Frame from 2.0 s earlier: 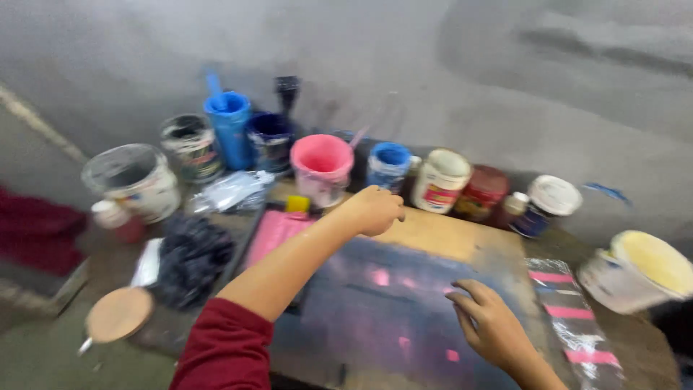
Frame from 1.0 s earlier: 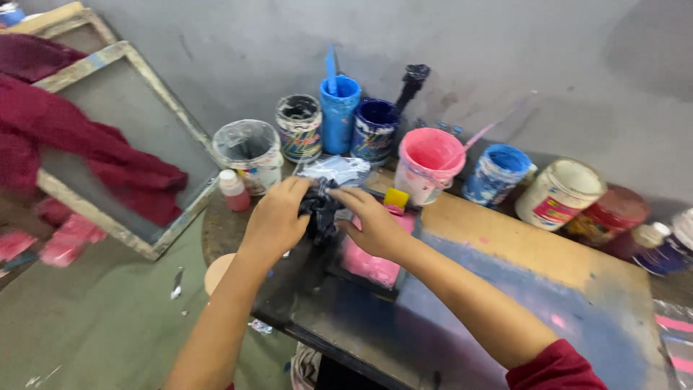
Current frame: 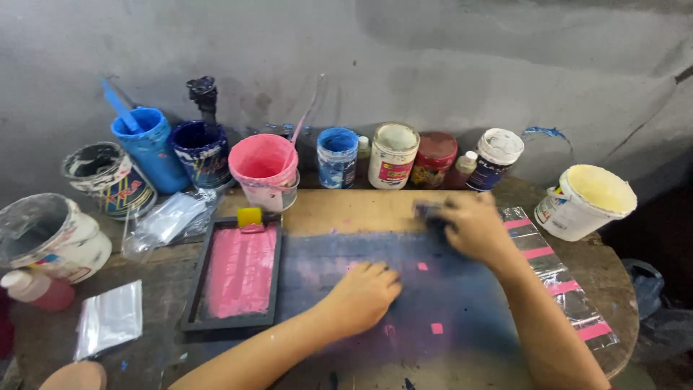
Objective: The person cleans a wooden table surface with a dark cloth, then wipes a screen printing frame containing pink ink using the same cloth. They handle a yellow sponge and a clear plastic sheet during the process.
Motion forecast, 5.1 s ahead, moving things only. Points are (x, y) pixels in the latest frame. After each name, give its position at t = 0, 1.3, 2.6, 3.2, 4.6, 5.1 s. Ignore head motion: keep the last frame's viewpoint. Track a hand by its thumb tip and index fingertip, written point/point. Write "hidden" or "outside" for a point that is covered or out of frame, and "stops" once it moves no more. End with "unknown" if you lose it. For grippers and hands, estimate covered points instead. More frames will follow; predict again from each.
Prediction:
dark plaid cloth: (435, 217) (464, 240) (462, 228) (461, 231) (482, 292) (475, 275)
left hand: (384, 296)/(387, 297) (387, 310)/(398, 303) (384, 301)/(390, 302) stops
right hand: (452, 228)/(432, 214) (437, 267)/(423, 267) (430, 259)/(423, 255) (423, 261)/(418, 263) (450, 343)/(443, 344) (438, 317)/(425, 301)

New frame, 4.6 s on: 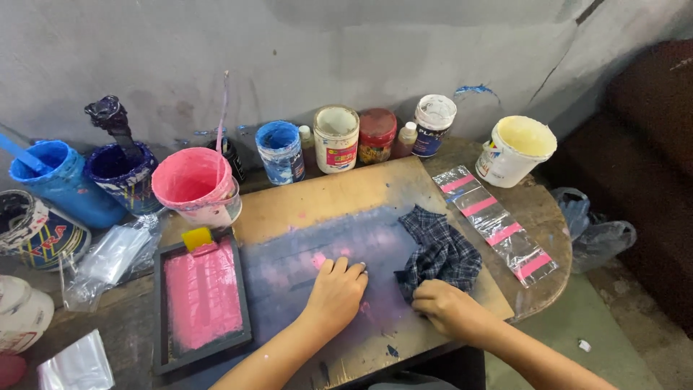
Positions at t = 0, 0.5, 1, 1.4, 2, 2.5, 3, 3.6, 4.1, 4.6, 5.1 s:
dark plaid cloth: (439, 252) (430, 237) (433, 254) (440, 258) (430, 240) (445, 262) (438, 251) (442, 224) (441, 247) (415, 229) (413, 236)
left hand: (350, 286)/(362, 276) (350, 283)/(360, 276) (349, 288)/(361, 274) (347, 289)/(362, 272) (348, 286)/(362, 272) (349, 291)/(362, 271) (347, 286)/(360, 271) (346, 288)/(361, 272) (352, 292)/(363, 272) (316, 279)/(299, 238) (316, 291)/(280, 258)
right hand: (418, 306)/(413, 308) (405, 284)/(391, 272) (416, 297)/(410, 289) (415, 312)/(409, 291) (405, 279)/(389, 264) (430, 316)/(406, 304) (418, 293)/(393, 280) (413, 249)/(393, 241) (407, 298)/(390, 290) (365, 253)/(352, 253) (371, 276)/(351, 271)

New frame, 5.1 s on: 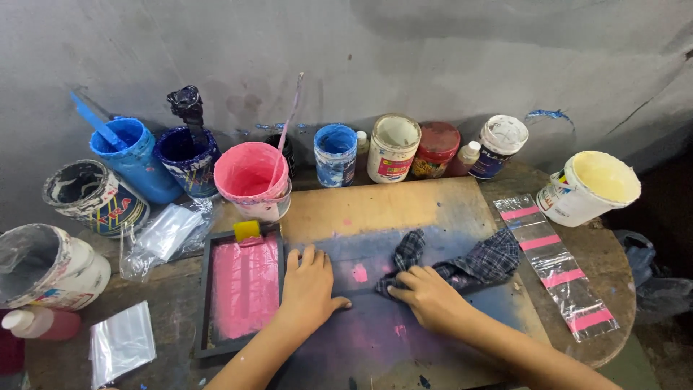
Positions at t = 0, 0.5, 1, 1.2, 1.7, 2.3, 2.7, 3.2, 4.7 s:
dark plaid cloth: (460, 265) (453, 249) (455, 254) (441, 249) (432, 255) (432, 256) (430, 255) (434, 246) (459, 284)
right hand: (409, 298)/(389, 289) (395, 256)/(378, 249) (398, 270)/(381, 261) (376, 263)/(360, 255) (378, 271)/(353, 270) (382, 277)/(356, 275) (376, 276)/(353, 267) (371, 251)/(353, 246) (426, 343)/(399, 334)

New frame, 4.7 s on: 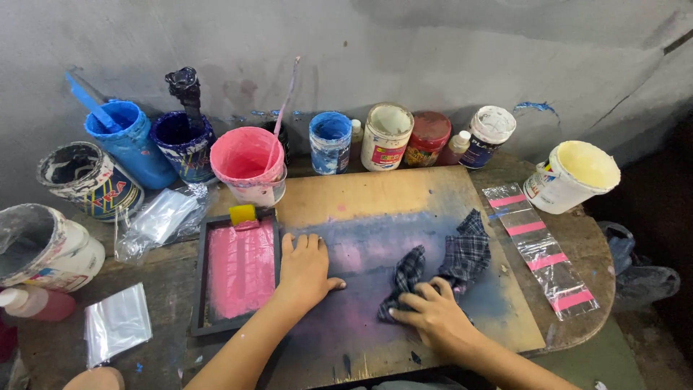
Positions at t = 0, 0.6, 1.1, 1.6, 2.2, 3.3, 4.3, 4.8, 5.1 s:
dark plaid cloth: (449, 265) (450, 274) (449, 270) (412, 263) (394, 236) (388, 193) (403, 205) (402, 201) (399, 199)
left hand: (346, 283)/(317, 247) (346, 282)/(316, 247) (345, 281)/(317, 246) (295, 251)/(313, 245) (305, 250)/(298, 235) (336, 262)/(307, 227) stops
right hand: (417, 321)/(391, 313) (408, 340)/(398, 327) (419, 325)/(394, 314) (360, 296)/(336, 300) (329, 249)/(319, 249) (358, 210)/(339, 215) (355, 206)/(339, 205) (361, 212)/(339, 215) (351, 212)/(337, 204)

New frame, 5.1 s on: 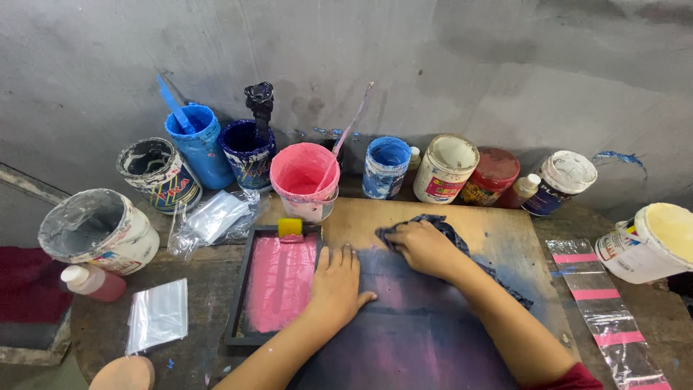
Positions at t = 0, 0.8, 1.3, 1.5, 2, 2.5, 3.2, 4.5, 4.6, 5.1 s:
dark plaid cloth: (453, 239) (453, 235) (457, 241) (461, 246) (462, 250) (459, 254) (456, 253) (457, 254) (455, 251) (443, 242)
left hand: (376, 295)/(353, 250) (377, 295)/(353, 250) (377, 295)/(353, 250) (377, 295)/(354, 248) (381, 294)/(353, 248) (393, 311)/(373, 269) (379, 300)/(379, 291) (355, 299)/(356, 289) (355, 299)/(359, 292) (215, 252)/(210, 227)
right hand: (398, 245)/(384, 233) (412, 246)/(389, 242) (416, 243)/(383, 239) (411, 245)/(385, 237) (409, 252)/(386, 240) (397, 262)/(374, 252) (394, 254)/(365, 243) (395, 249)/(375, 233) (396, 247)/(377, 229) (369, 258)/(359, 247)

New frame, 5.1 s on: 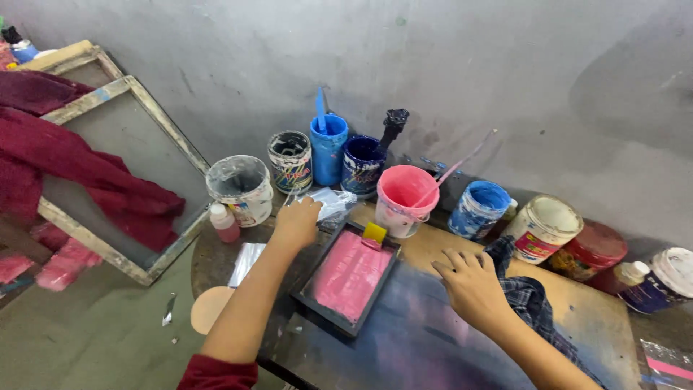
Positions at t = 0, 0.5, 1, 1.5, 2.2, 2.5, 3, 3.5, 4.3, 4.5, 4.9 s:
yellow sponge squeegee: (375, 234) (366, 238) hidden hidden hidden (368, 241) (348, 223) (328, 204) (326, 211) stops
stack of clear plastic sheets: (328, 203) (320, 203) (318, 202) (319, 202) (264, 253) (266, 264) (238, 259) stops
clear plastic wrapper with white label: (336, 214) (336, 214) (315, 217) (321, 214) (306, 209) (312, 211) (312, 211) (307, 211) (303, 208) stops
left hand: (314, 229)/(317, 208) (321, 215)/(323, 211) (312, 214)/(314, 201) (311, 206)/(315, 207) (258, 254)/(265, 254) (245, 280)/(268, 258) (289, 235)/(306, 223) (292, 227)/(301, 224) (289, 229)/(294, 228) (287, 228)/(293, 224) (300, 322)/(311, 253)
right hand: (444, 279)/(437, 266) (362, 233)/(358, 229) (338, 206)/(326, 199) (340, 213)/(336, 217) (336, 207)/(329, 207) (354, 216)/(356, 213) (355, 227)/(358, 224) (341, 199)/(334, 196) (339, 203)/(341, 203) (340, 206)/(340, 204) (404, 249)/(400, 246)

